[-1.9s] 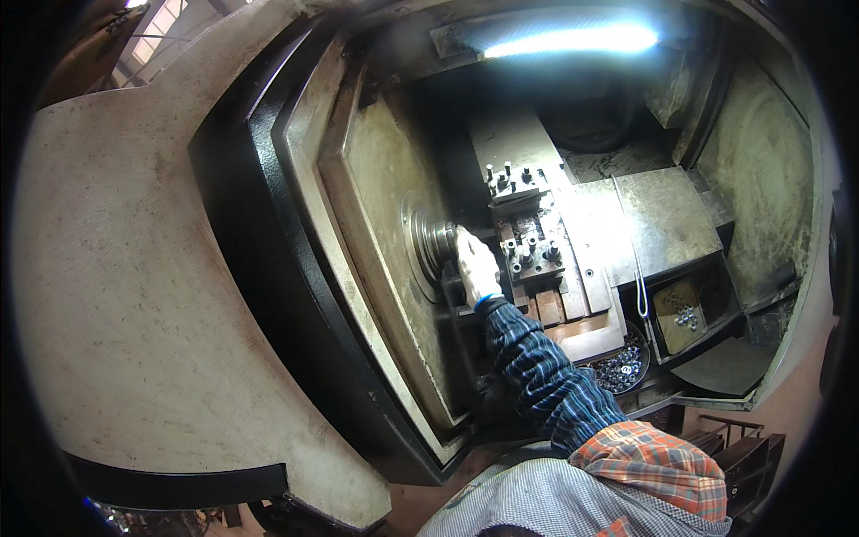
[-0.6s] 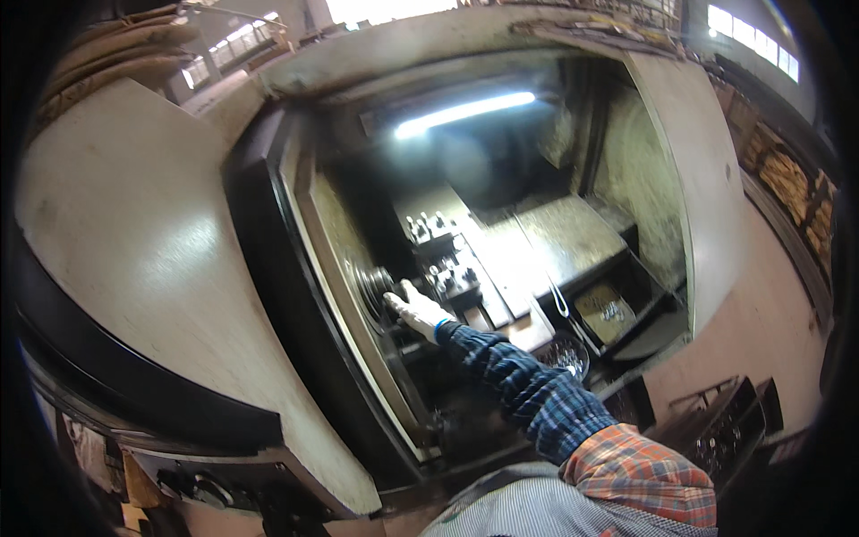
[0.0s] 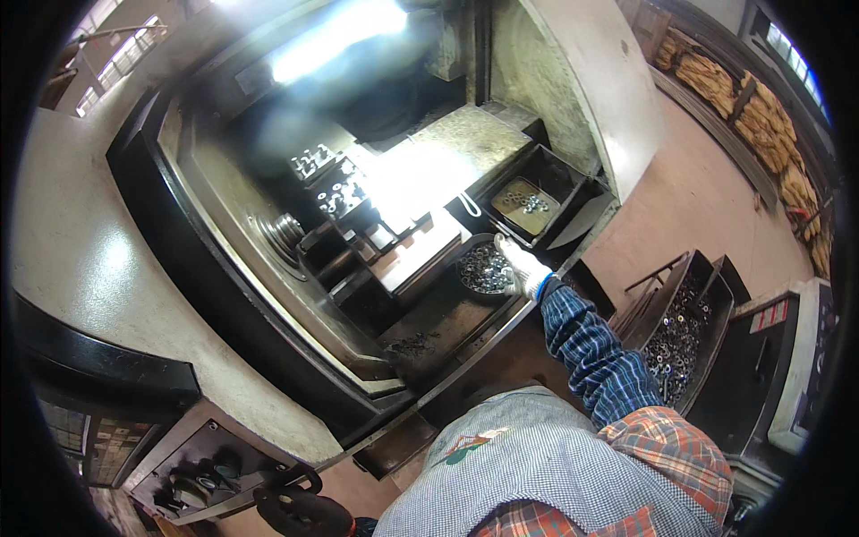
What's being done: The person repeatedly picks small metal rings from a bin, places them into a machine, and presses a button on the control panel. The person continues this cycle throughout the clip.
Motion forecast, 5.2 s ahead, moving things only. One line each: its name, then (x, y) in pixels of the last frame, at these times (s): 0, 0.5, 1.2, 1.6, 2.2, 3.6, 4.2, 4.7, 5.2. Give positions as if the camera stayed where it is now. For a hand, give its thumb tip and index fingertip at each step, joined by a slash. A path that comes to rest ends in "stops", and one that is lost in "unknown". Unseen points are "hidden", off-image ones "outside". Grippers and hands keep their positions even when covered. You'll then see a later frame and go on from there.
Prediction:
small metal ring: hidden hidden hidden (740, 470) (717, 511) hidden (724, 517) (725, 516) hidden
handful of metal nuts: hidden (460, 417) (683, 406) (711, 445) hidden hidden hidden hidden hidden
left hand: (276, 490)/(255, 487) (435, 397)/(452, 386) (699, 364)/(708, 384) (726, 424)/(725, 438) (806, 365)/(813, 351) (800, 358)/(805, 356) (800, 360)/(807, 351) (798, 357)/(804, 349) (791, 381)/(804, 368)
right hand: (498, 236)/(500, 244) (550, 279)/(543, 256) (702, 412)/(715, 392) (732, 476)/(748, 464) (714, 512)/(721, 512) (719, 524)/(712, 523) (727, 519)/(724, 516) (726, 518)/(723, 515) (719, 520)/(717, 517)

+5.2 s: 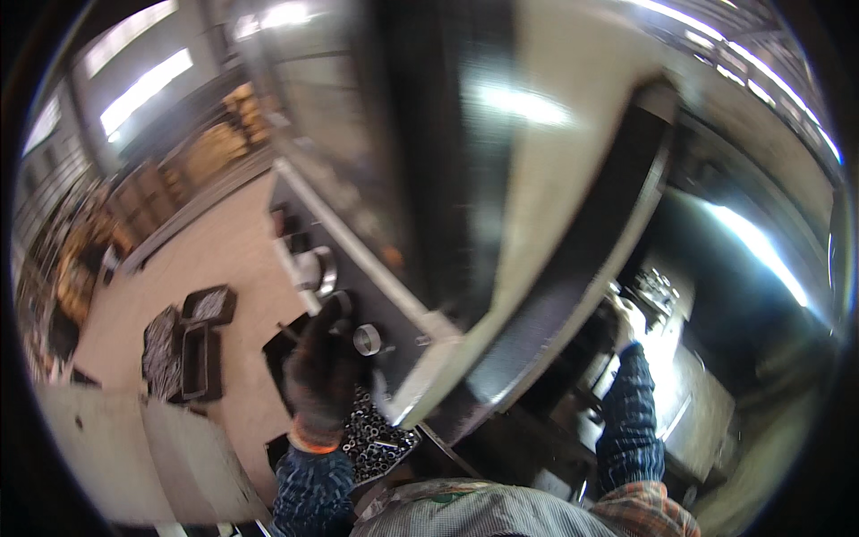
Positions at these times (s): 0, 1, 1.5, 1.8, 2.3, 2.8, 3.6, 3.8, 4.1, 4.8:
left hand: (348, 346)/(333, 306) (268, 511)/(248, 493) unknown
right hand: (616, 297)/(611, 297) (637, 312)/(634, 292) outside unknown

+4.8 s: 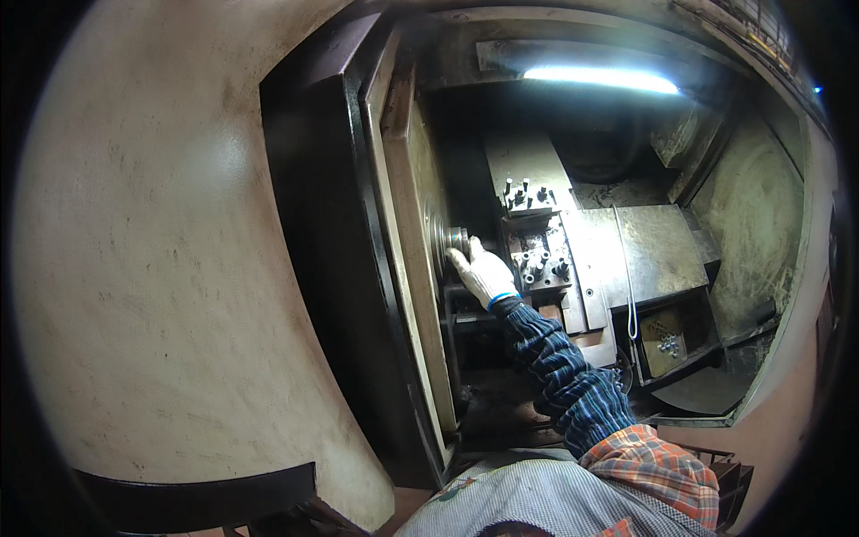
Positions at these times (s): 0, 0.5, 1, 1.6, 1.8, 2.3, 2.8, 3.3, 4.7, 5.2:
handful of metal nuts: hidden hidden hidden hidden hidden (321, 510) (577, 509) outside hidden hidden
left hand: (283, 495)/(259, 478) (300, 504)/(281, 485) (301, 502)/(282, 486) (304, 496)/(281, 480) (294, 503)/(273, 483) (305, 500)/(287, 479) (586, 516)/(598, 484) outside unknown
right hand: (451, 251)/(478, 240) (451, 249)/(479, 245) (513, 225)/(528, 205) (534, 204)/(515, 187) (583, 260)/(581, 242) (654, 349)/(644, 352) (588, 529)/(618, 504) unknown

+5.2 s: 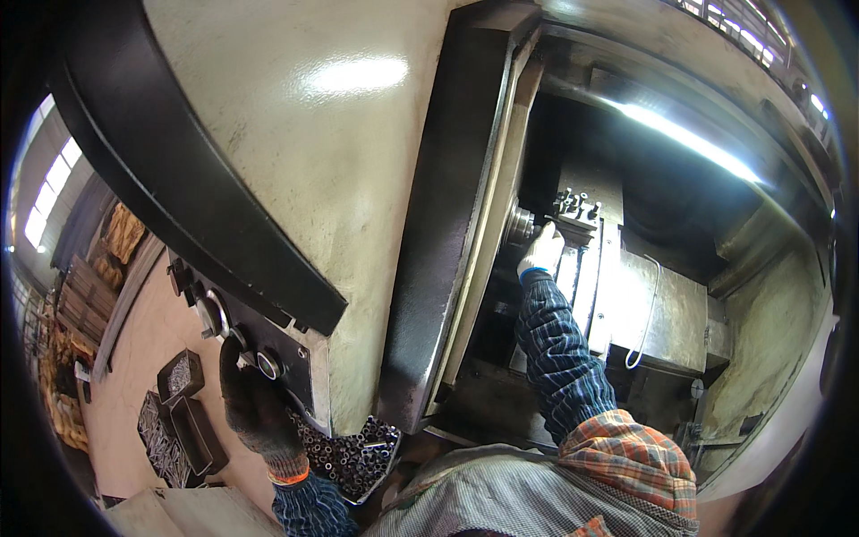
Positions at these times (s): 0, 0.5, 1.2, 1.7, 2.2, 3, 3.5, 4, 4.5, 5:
handful of metal nuts: (246, 360) (245, 359) (249, 359) (249, 362) (226, 362) hidden hidden hidden hidden hidden
left hand: (241, 377)/(232, 339) (248, 374)/(235, 346) (248, 376)/(235, 345) (248, 378)/(234, 349) (225, 368)/(212, 335) (229, 364)/(232, 342) (229, 384)/(209, 352) (231, 392)/(219, 355) (279, 383)/(251, 350) (317, 395)/(282, 355)
right hand: (550, 222)/(549, 226) (549, 220)/(541, 224) (539, 221)/(534, 226) (549, 219)/(542, 227) (545, 221)/(545, 225) (534, 227)/(526, 235) (539, 230)/(536, 229) (535, 230)/(530, 233) (539, 223)/(537, 227) (560, 220)/(554, 224)

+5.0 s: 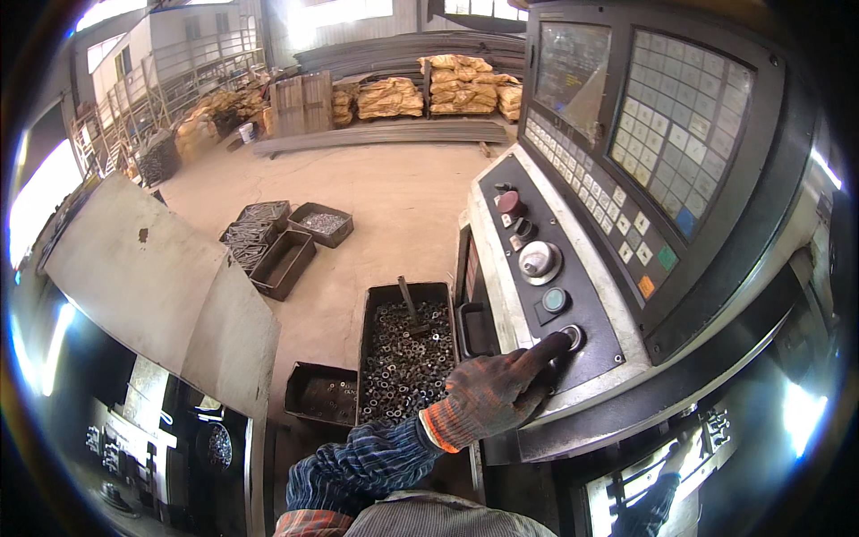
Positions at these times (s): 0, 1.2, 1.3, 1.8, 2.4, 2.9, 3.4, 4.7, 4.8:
small metal ring: hidden (197, 430) (162, 447) (126, 491) (124, 507) (109, 486) (121, 489) stops
right hand: (698, 426)/(690, 426) (200, 426)/(191, 416) (166, 443)/(157, 435) (129, 492)/(131, 488) (122, 499)/(123, 501) (107, 483)/(104, 472) (117, 484)/(117, 477) (117, 501)/(120, 485) (116, 499)/(122, 485)

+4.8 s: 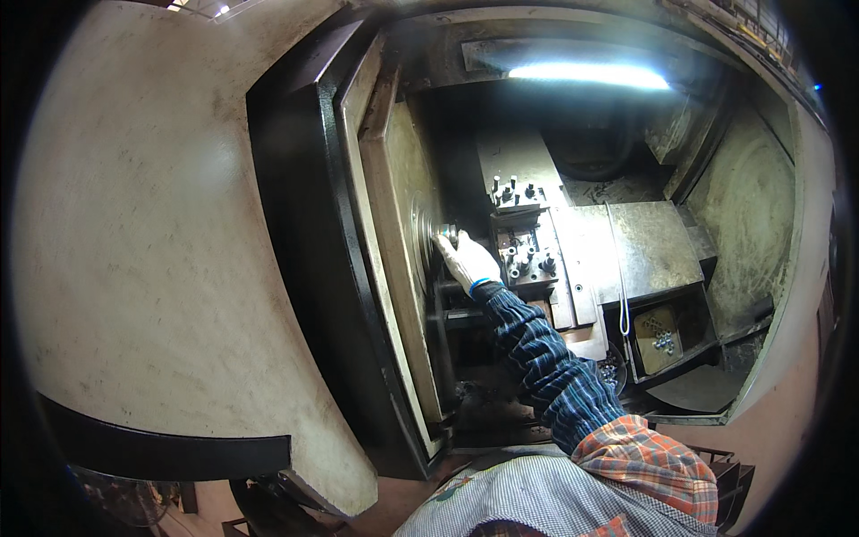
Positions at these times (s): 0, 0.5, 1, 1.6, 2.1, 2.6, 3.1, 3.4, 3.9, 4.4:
left hand: (260, 485)/(236, 471) (281, 499)/(253, 472) (286, 494)/(263, 472) (282, 486)/(260, 464) (283, 492)/(261, 468) (287, 496)/(261, 473) (284, 491)/(261, 471) (272, 481)/(259, 459) (416, 510)/(417, 489) (641, 496)/(647, 514)
right hand: (438, 241)/(463, 232) (438, 235)/(465, 237) (484, 250)/(508, 231) (489, 259)/(513, 237) (489, 226)/(514, 210) (486, 153)/(489, 144) (474, 380)/(480, 378) (504, 412)/(505, 404) (594, 420)/(611, 398) outside/(622, 520)

